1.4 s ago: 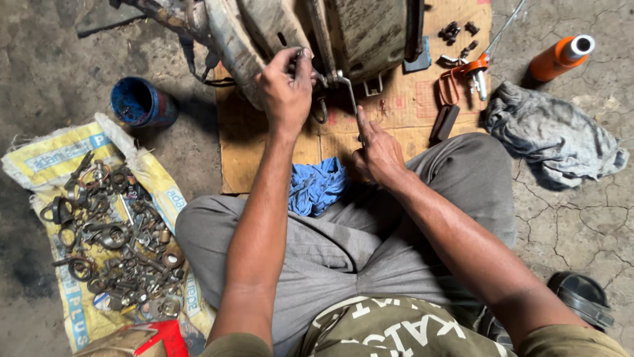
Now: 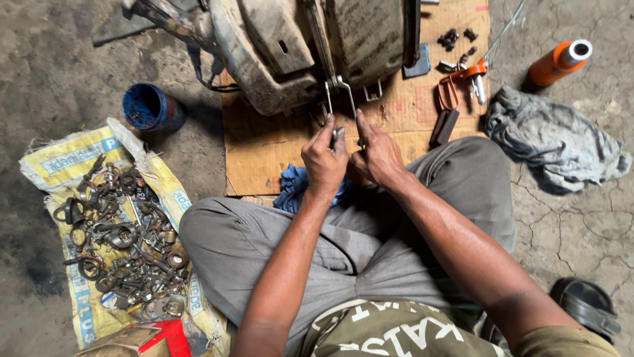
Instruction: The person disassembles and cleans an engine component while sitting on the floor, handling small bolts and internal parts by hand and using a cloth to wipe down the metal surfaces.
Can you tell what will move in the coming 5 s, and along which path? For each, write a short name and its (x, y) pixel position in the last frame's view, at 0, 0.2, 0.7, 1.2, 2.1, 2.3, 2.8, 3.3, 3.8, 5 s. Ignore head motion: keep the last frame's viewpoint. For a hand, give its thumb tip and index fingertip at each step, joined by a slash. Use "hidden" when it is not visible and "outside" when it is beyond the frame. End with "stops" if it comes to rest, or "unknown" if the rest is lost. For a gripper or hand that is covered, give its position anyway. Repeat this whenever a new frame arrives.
long offset ring spanner: (356, 114) (355, 114) (359, 126) (353, 128) (347, 61) (350, 77) (351, 116) (346, 117) (350, 113) (334, 44)
short ring spanner: (330, 109) (329, 108) (326, 105) (325, 102) stops
left hand: (339, 130)/(331, 114) (337, 128)/(329, 109) (334, 110)/(317, 87) (331, 105)/(319, 87) (326, 103)/(317, 85) (326, 103)/(317, 86) stops
right hand: (357, 155)/(362, 106) (358, 155)/(362, 107) (350, 120)/(350, 96) (359, 170)/(361, 130) (360, 18)/(367, 17) (353, 57)/(355, 62) (362, 143)/(355, 128) (356, 147)/(348, 127) (364, 146)/(356, 124) (355, 2)/(361, 2)

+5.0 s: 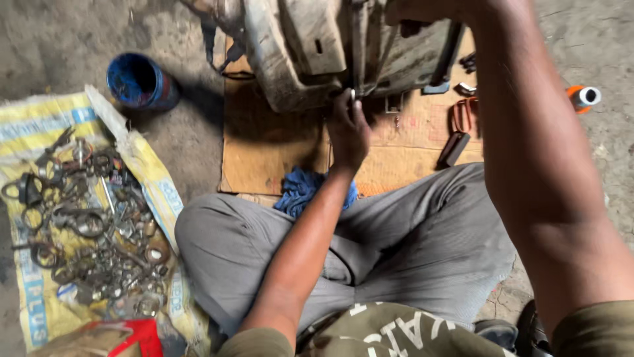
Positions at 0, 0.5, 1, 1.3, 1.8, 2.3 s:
long offset ring spanner: (387, 50) (402, 49) (420, 47) (434, 47) (405, 59) (407, 45)
short ring spanner: (353, 101) (352, 107) (339, 83) (351, 9) (349, 33) (360, 5)
left hand: (355, 106)/(349, 91) (354, 107)/(353, 94) (345, 89)/(340, 68) (354, 14)/outside (354, 7)/(363, 7) (364, 18)/(357, 2)

